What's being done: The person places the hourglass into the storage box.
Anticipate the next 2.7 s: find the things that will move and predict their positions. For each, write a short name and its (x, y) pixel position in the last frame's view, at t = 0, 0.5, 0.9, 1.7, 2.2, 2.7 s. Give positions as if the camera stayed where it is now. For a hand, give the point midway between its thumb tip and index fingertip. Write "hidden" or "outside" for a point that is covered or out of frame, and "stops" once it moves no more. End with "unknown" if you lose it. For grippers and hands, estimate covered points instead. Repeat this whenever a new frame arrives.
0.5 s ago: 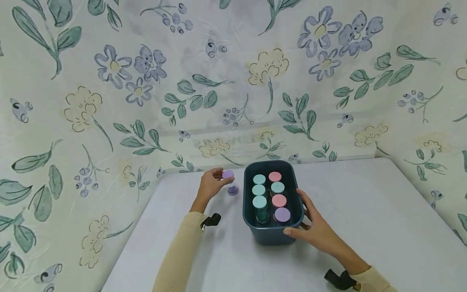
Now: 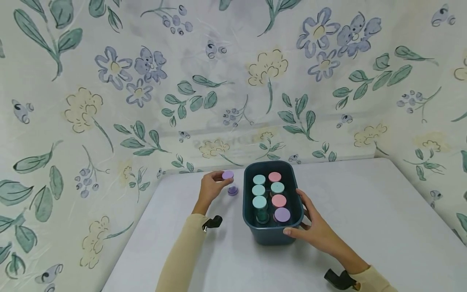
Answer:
purple hourglass: (231, 182) (225, 179) (222, 169) (247, 183) (259, 200) (263, 212)
left hand: (217, 175) (213, 171) (208, 160) (234, 174) (248, 190) (252, 205)

